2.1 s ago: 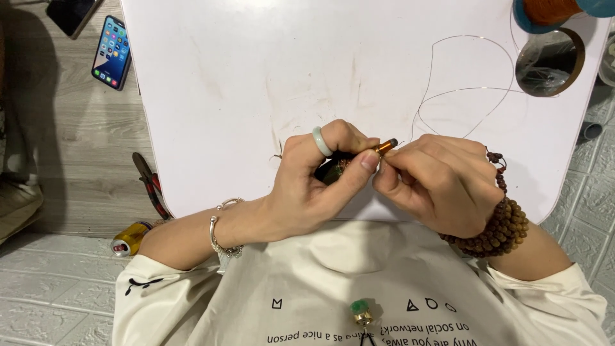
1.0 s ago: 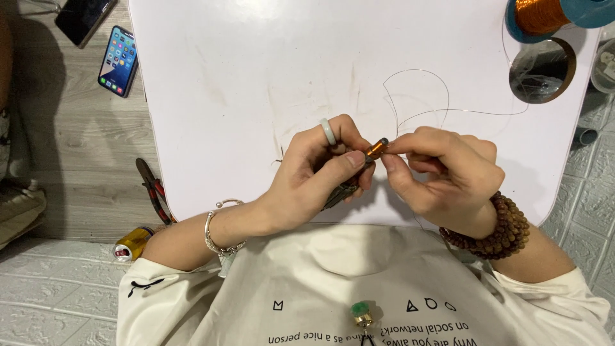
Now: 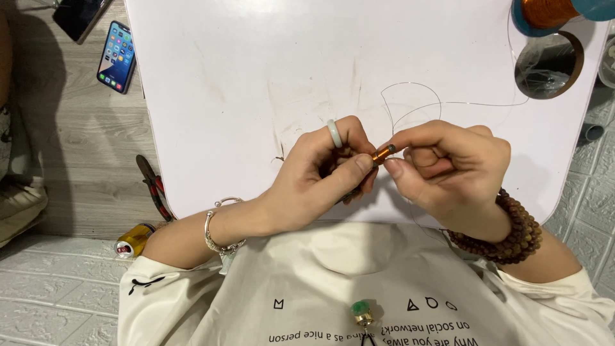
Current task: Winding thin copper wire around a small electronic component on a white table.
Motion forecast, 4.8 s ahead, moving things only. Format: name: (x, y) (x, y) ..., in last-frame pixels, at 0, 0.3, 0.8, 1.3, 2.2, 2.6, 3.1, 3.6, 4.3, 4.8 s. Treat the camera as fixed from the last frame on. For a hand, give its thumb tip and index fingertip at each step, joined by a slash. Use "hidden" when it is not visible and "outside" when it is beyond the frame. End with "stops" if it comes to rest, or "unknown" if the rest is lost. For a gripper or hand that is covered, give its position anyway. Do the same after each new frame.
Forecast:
small dark component with copper coil: (375, 158) (373, 157) (374, 155) (375, 155) (369, 153) (367, 149) (362, 143) (353, 132) (335, 151) (307, 142)
thin copper wire strand: (390, 111) (389, 114) (388, 115) (387, 117) (405, 106) (410, 107) (407, 112) (372, 136) (378, 116) (370, 102)
left hand: (366, 165)/(366, 169) (366, 167)/(365, 172) (366, 165)/(360, 171) (367, 164)/(362, 170) (364, 168)/(357, 165) (361, 164)/(358, 161) (354, 154)/(355, 148) (349, 143)/(349, 138) (344, 161)/(342, 144) (315, 148)/(310, 137)
right hand: (391, 163)/(393, 145) (386, 167)/(387, 145) (386, 166)/(390, 157) (389, 164)/(394, 156) (387, 161)/(390, 148) (389, 157)/(390, 150) (384, 161)/(378, 153) (391, 150)/(380, 149) (402, 107)/(396, 112) (420, 84)/(412, 90)

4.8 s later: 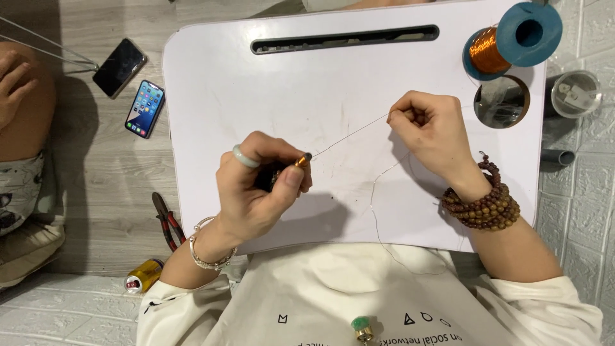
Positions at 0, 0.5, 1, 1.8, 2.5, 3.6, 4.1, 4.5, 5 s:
small dark component with copper coil: (296, 165) (317, 161) (318, 160) (317, 162) (318, 161) (319, 165) (306, 155) (307, 158) (309, 162)
thin copper wire strand: (353, 134) (339, 169) (341, 151) (410, 126) (399, 125) (402, 127) (330, 192) (331, 158) (379, 136)
left hand: (303, 170)/(299, 161) (313, 163)/(313, 162) (311, 164)/(311, 167) (312, 170)/(312, 171) (312, 172)/(315, 170) (310, 170)/(321, 175) (301, 161)/(304, 162) (302, 169)/(301, 167) (310, 172)/(308, 168)
right hand: (393, 117)/(387, 123) (355, 162)/(338, 123) (337, 158)/(335, 142) (335, 163)/(342, 159) (333, 165)/(346, 162) (332, 171)/(347, 164) (337, 157)/(331, 152) (340, 159)/(341, 139) (342, 170)/(329, 163)

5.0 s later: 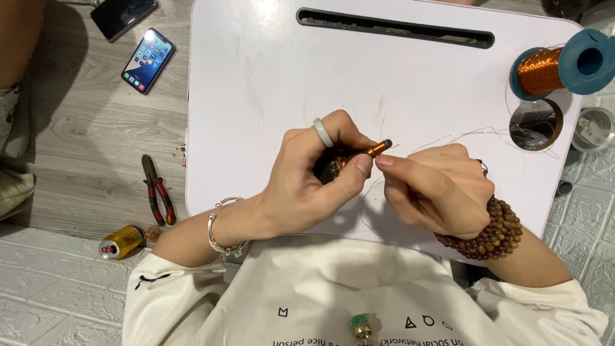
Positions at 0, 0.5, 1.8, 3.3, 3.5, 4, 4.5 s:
small dark component with copper coil: (368, 154) (365, 156) (372, 158) (378, 163) (375, 160) (364, 151) (366, 159)
thin copper wire strand: (442, 139) (432, 137) (431, 119) (417, 116) (419, 117) (455, 109) (378, 183)
left hand: (368, 165)/(366, 159) (365, 169)/(370, 160) (368, 172)/(367, 167) (372, 176)/(366, 176) (374, 175)/(364, 173) (362, 163)/(362, 158) (362, 169)/(363, 162)
right hand: (387, 167)/(385, 158) (383, 172)/(386, 162) (392, 165)/(399, 143) (392, 173)/(391, 154) (390, 170)/(390, 153) (387, 162)/(391, 149) (390, 149)/(386, 140)

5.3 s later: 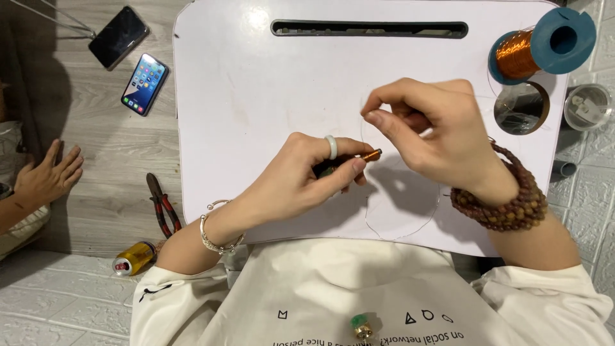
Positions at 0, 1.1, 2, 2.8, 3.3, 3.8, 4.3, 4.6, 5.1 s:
small dark component with copper coil: (359, 159) (331, 100) (331, 110) (344, 128) (325, 122) (335, 108) (323, 118) (330, 133) (320, 155)
thin copper wire strand: (362, 130) (374, 109) (375, 87) (374, 190) (349, 130) (351, 129) (367, 101) stops
left hand: (359, 167)/(375, 160) (335, 105)/(334, 106) (338, 119)/(331, 118) (345, 128)/(341, 130) (325, 127)/(325, 129) (339, 116)/(334, 116) (318, 118)/(325, 109) (323, 133)/(330, 123) (318, 155)/(321, 140)
right hand: (373, 119)/(369, 114) (408, 116)/(408, 111) (409, 108)/(400, 55) (361, 107)/(356, 111) (367, 137)/(361, 140) (367, 140)/(363, 140) (398, 100)/(394, 103) (395, 89)/(390, 92) (409, 71)/(403, 70)

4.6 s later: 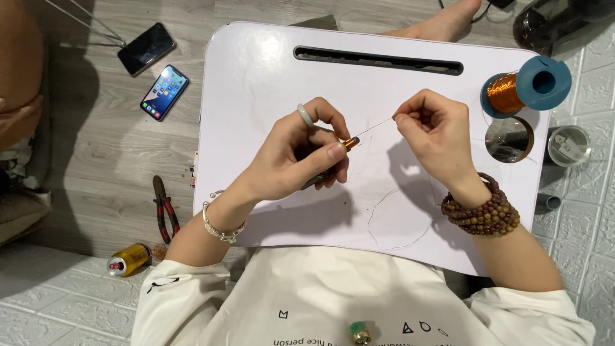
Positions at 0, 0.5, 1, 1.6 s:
small dark component with copper coil: (342, 148) (332, 166) (324, 178) (304, 135)
thin copper wire strand: (376, 126) (372, 127) (390, 110) (398, 95)
left hand: (336, 147)/(343, 140) (330, 166)/(334, 154) (330, 181)/(338, 181) (307, 136)/(306, 133)
right hand: (400, 118)/(395, 121) (412, 104)/(406, 103) (427, 86)/(420, 79) (482, 105)/(474, 76)

